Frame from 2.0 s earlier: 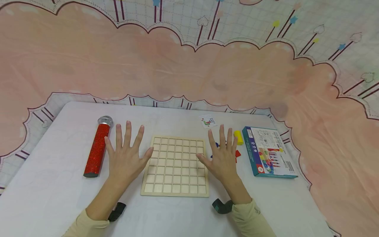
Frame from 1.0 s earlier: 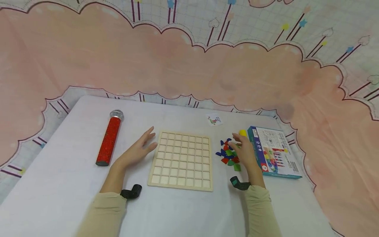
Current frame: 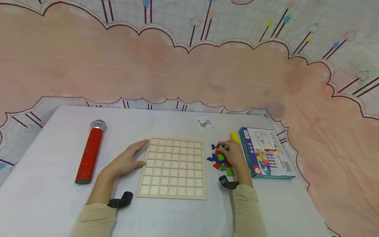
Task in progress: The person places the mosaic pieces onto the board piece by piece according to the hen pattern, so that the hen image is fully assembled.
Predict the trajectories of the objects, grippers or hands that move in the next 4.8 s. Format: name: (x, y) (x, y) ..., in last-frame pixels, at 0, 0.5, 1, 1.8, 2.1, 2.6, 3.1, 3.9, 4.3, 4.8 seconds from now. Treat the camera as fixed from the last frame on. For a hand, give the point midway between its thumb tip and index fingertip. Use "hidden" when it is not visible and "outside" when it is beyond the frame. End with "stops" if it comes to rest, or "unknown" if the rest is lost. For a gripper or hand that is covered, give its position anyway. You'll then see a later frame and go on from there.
red triangle mosaic piece: (218, 146) (218, 146) (218, 146) (218, 147) (218, 147) (219, 146) (215, 145) (185, 146) (164, 152) (156, 156)
right hand: (214, 146) (214, 146) (214, 145) (214, 146) (214, 146) (214, 147) (211, 144) (182, 145) (162, 150) (152, 155)

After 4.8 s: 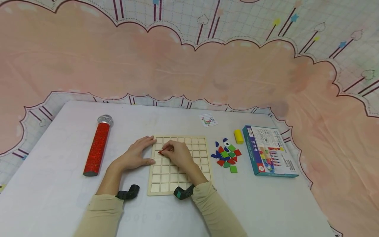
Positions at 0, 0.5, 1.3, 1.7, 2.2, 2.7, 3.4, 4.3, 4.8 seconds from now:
right hand: (158, 151) (156, 152) (155, 152) (155, 151) (155, 152) (156, 153) (157, 152) (215, 145) (217, 148)

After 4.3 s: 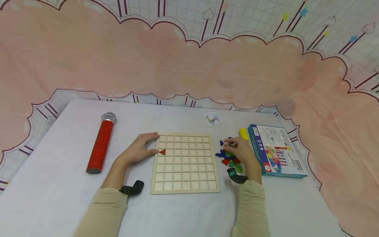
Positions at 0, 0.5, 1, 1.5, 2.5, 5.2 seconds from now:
red quarter-circle mosaic piece: (226, 148) (226, 148) (226, 147) (226, 147) (182, 141) (170, 145)
right hand: (219, 144) (221, 147) (222, 147) (222, 146) (181, 139) (168, 144)

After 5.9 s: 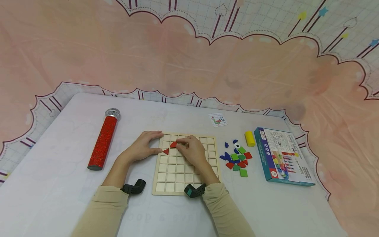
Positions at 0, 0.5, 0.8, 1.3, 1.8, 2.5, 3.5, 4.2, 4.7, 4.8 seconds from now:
white eye mosaic piece: (237, 145) (237, 145) (237, 145) (237, 145) (237, 146) (237, 146) (234, 145) (225, 139) (211, 137) (207, 137)
right hand: (172, 143) (172, 143) (173, 143) (188, 135) (224, 136) (233, 145) (228, 143) (220, 139) (206, 136) (202, 136)

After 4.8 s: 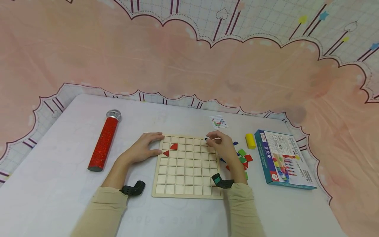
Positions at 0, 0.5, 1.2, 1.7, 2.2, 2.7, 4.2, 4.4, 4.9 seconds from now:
white eye mosaic piece: (207, 139) (191, 144) (175, 152) stops
right hand: (203, 138) (186, 144) (171, 152) (170, 152) (169, 152) (169, 152) (222, 143) (234, 148) (237, 151)

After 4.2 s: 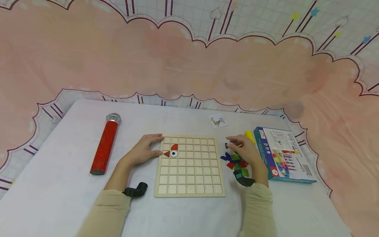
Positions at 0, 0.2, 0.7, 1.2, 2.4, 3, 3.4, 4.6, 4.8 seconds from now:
green square mosaic piece: hidden hidden (242, 150) (241, 150) (238, 150) (233, 145) (213, 142) (174, 159) (174, 161)
right hand: (222, 141) (233, 146) (237, 149) (236, 149) (235, 149) (230, 143) (211, 140) (171, 156) (171, 158)

